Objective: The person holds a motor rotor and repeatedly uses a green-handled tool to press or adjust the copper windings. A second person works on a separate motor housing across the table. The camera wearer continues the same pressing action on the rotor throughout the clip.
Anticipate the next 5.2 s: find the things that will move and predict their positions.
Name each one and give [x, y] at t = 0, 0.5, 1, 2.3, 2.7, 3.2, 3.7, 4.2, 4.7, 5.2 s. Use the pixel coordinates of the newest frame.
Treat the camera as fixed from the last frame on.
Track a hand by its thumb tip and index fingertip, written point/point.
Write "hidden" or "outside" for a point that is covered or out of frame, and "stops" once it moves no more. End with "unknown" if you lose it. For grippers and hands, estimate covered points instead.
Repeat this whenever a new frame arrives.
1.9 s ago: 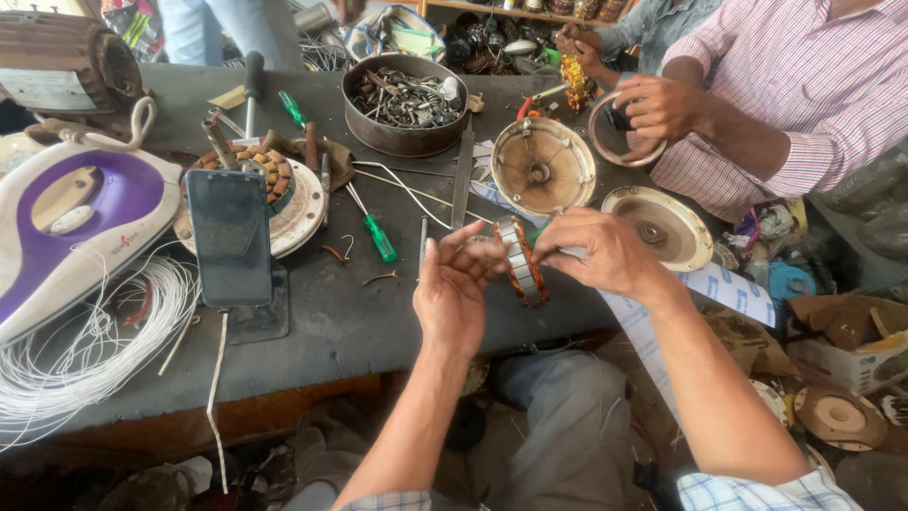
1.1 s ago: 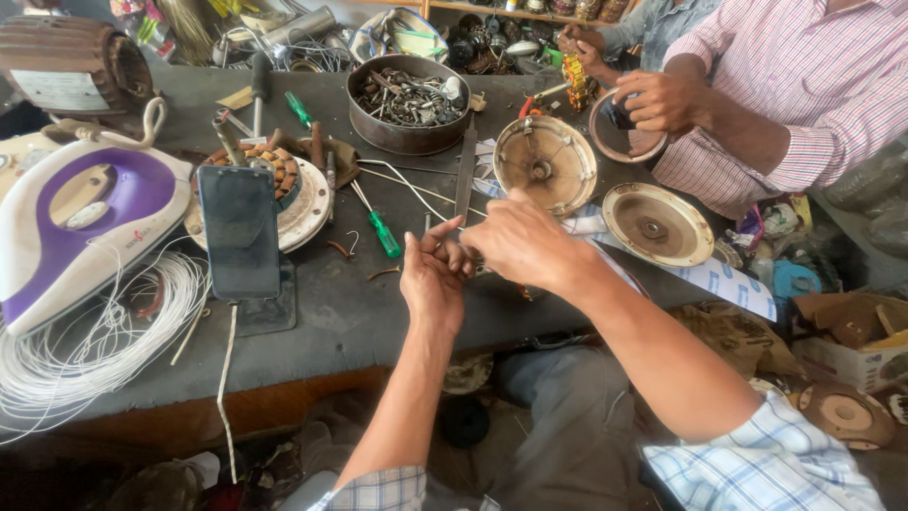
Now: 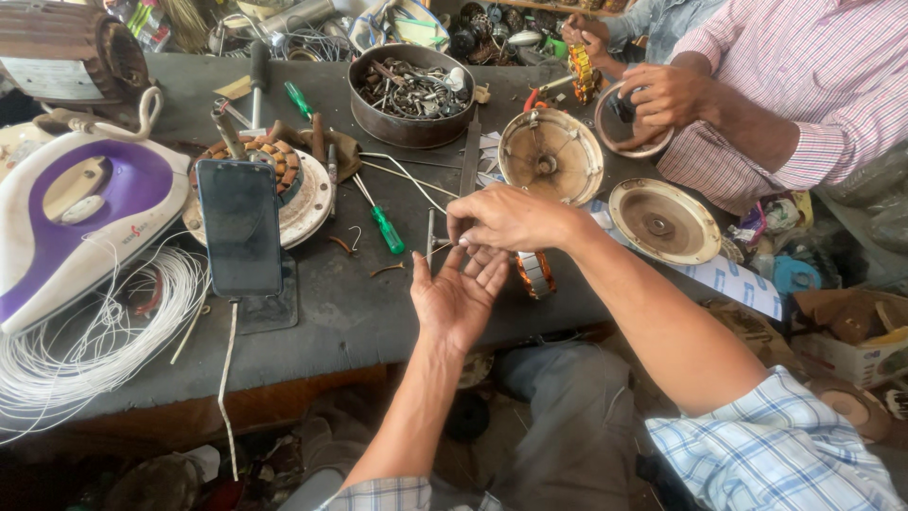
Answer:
copper-wound motor rotor with shaft: [533, 270] [533, 270] [530, 257] [538, 233] [536, 238] [532, 245] [527, 265] stops
left hand: [412, 253]/[474, 236] [411, 222]/[483, 224] [430, 197]/[490, 215] [389, 214]/[496, 196] [415, 228]/[512, 226] [408, 221]/[444, 212] [386, 224]/[442, 217] [364, 244]/[422, 224] [407, 265]/[459, 226] [421, 268]/[457, 221]
right hand: [467, 240]/[460, 237] [511, 224]/[502, 216] [529, 228]/[523, 216] [552, 250]/[545, 228] [557, 249]/[549, 233] [558, 243]/[552, 228] [502, 245]/[500, 229] [498, 254]/[476, 240] [476, 223]/[470, 213] [522, 228]/[517, 216]

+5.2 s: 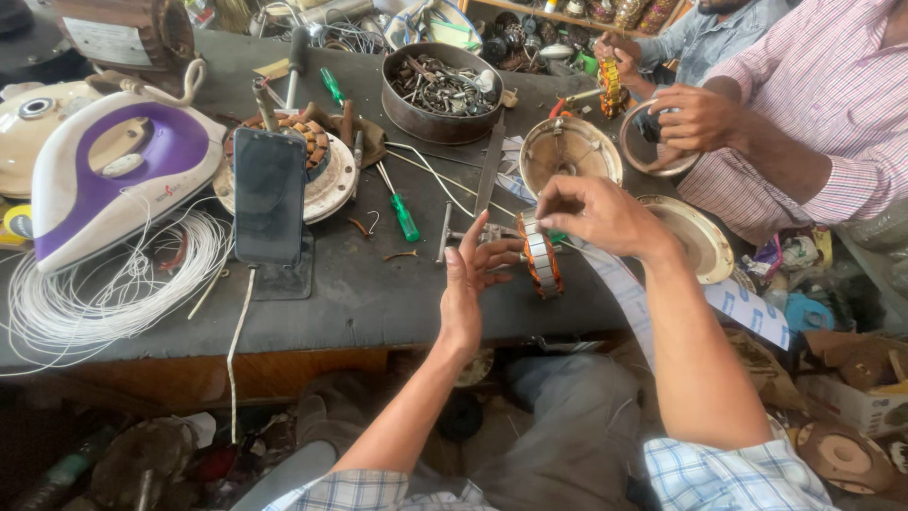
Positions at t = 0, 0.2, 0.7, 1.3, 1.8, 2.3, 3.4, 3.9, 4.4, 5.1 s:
left hand: [447, 251]/[484, 214] [450, 248]/[488, 210] [410, 238]/[500, 218] [409, 230]/[485, 218] [400, 227]/[492, 244] [497, 269]/[487, 266] [470, 242]/[467, 245] [477, 258]/[483, 215] [517, 282]/[494, 218] [543, 309]/[520, 241]
right hand: [546, 227]/[543, 214] [555, 234]/[554, 221] [562, 258]/[563, 244] [566, 256]/[564, 240] [565, 256]/[564, 241] [564, 244]/[563, 230] [505, 237]/[493, 233] [504, 214]/[497, 212] [548, 234]/[535, 218] [562, 242]/[555, 221]

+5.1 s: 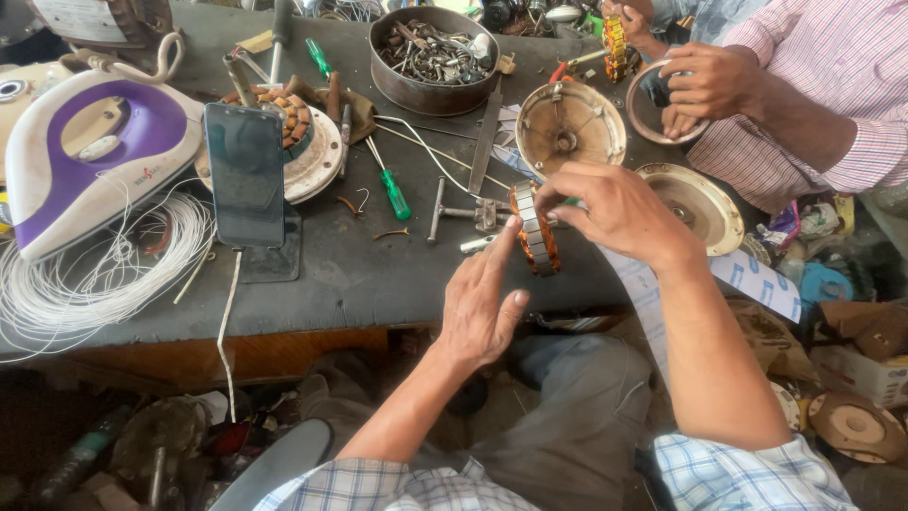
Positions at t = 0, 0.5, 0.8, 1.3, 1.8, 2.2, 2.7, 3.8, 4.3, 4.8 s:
left hand: [528, 291]/[505, 219] [486, 270]/[502, 207] [477, 258]/[504, 206] [494, 257]/[505, 189] [493, 262]/[487, 194] [483, 267]/[474, 191] [456, 283]/[458, 209] [515, 286]/[495, 276] [512, 270]/[497, 267] [516, 274]/[507, 262]
right hand: [552, 219]/[545, 197] [555, 213]/[550, 201] [559, 218]/[557, 209] [558, 225]/[558, 215] [558, 226]/[555, 214] [518, 222]/[515, 210] [492, 244]/[484, 228] [521, 200]/[508, 190] [542, 211]/[538, 194] [558, 222]/[557, 209]

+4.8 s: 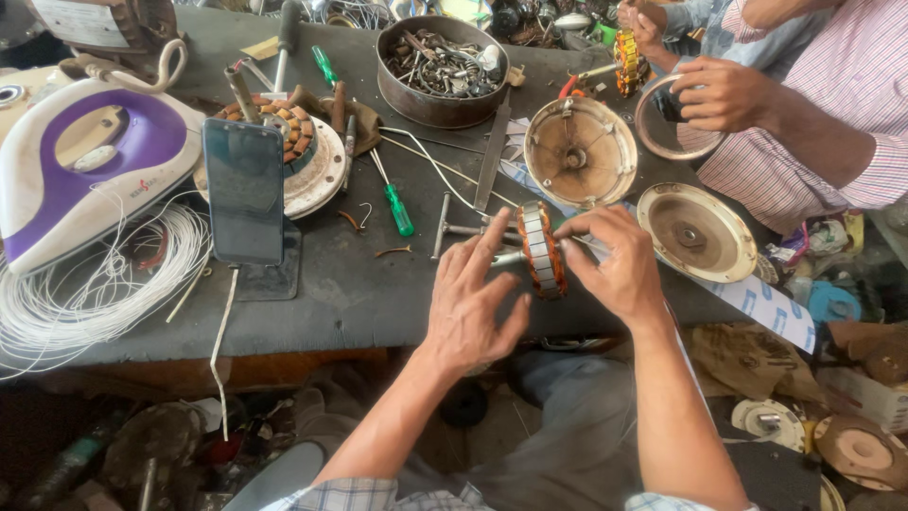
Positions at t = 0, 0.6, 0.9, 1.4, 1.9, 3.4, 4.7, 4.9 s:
left hand: [520, 299]/[511, 286] [471, 287]/[509, 292] [453, 265]/[491, 245] [477, 253]/[472, 223] [468, 245]/[450, 213] [495, 286]/[482, 213] [526, 276]/[501, 211] [524, 266]/[499, 202]
right hand: [565, 245]/[564, 232] [563, 251]/[564, 239] [562, 253]/[561, 240] [563, 258]/[563, 244] [555, 235]/[548, 220] [512, 218]/[508, 206] [565, 237]/[556, 210] [566, 240]/[558, 221]

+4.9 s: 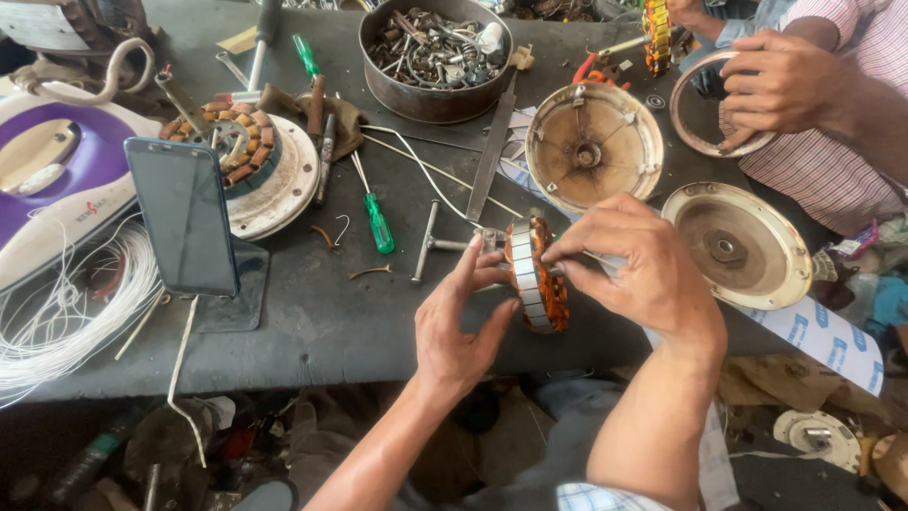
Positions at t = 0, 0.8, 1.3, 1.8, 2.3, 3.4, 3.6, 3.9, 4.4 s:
copper-wound motor rotor with shaft: [536, 274] [542, 277] [544, 277] [543, 278] [538, 276] [530, 307] stops
left hand: [514, 302]/[477, 233] [514, 299]/[473, 231] [523, 291]/[491, 221] [513, 278]/[499, 222] [498, 288]/[476, 226] [459, 279]/[440, 216] [449, 271]/[415, 212] [438, 265]/[399, 209] [435, 267]/[393, 211]
right hand: [564, 272]/[554, 252] [577, 284]/[568, 267] [564, 291]/[553, 274] [558, 283]/[554, 260] [562, 288]/[554, 269] [508, 285]/[505, 266] [496, 282]/[489, 270] [493, 279]/[479, 265] [495, 280]/[478, 265]

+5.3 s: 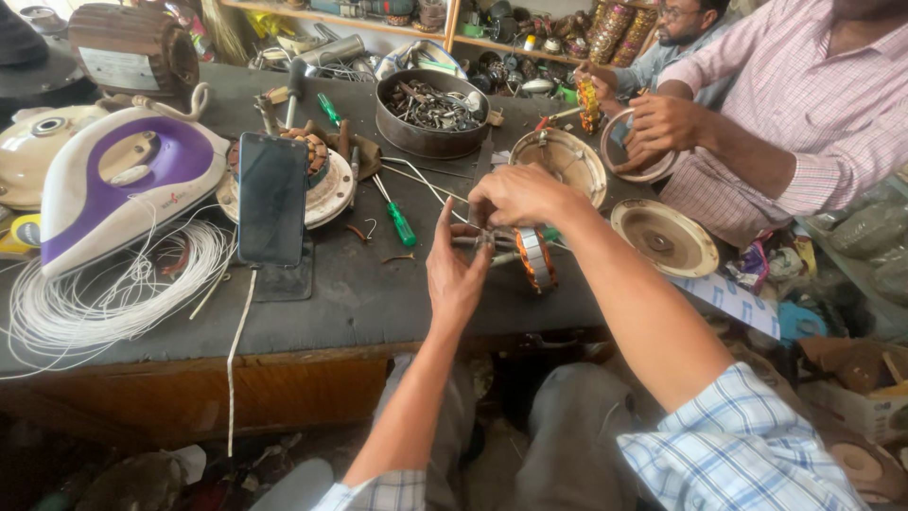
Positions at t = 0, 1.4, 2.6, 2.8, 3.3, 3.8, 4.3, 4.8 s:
left hand: [488, 250]/[447, 202] [500, 221]/[486, 198] [427, 217]/[489, 223] [420, 218]/[485, 218] [398, 224]/[460, 203] [396, 231]/[454, 197] [405, 228]/[480, 207] [406, 228]/[483, 208]
right hand: [494, 224]/[482, 219] [567, 235]/[559, 228] [557, 222]/[553, 206] [539, 226]/[534, 213] [502, 246]/[491, 240] [487, 227]/[479, 222] [503, 209]/[494, 207] [527, 218]/[518, 211]

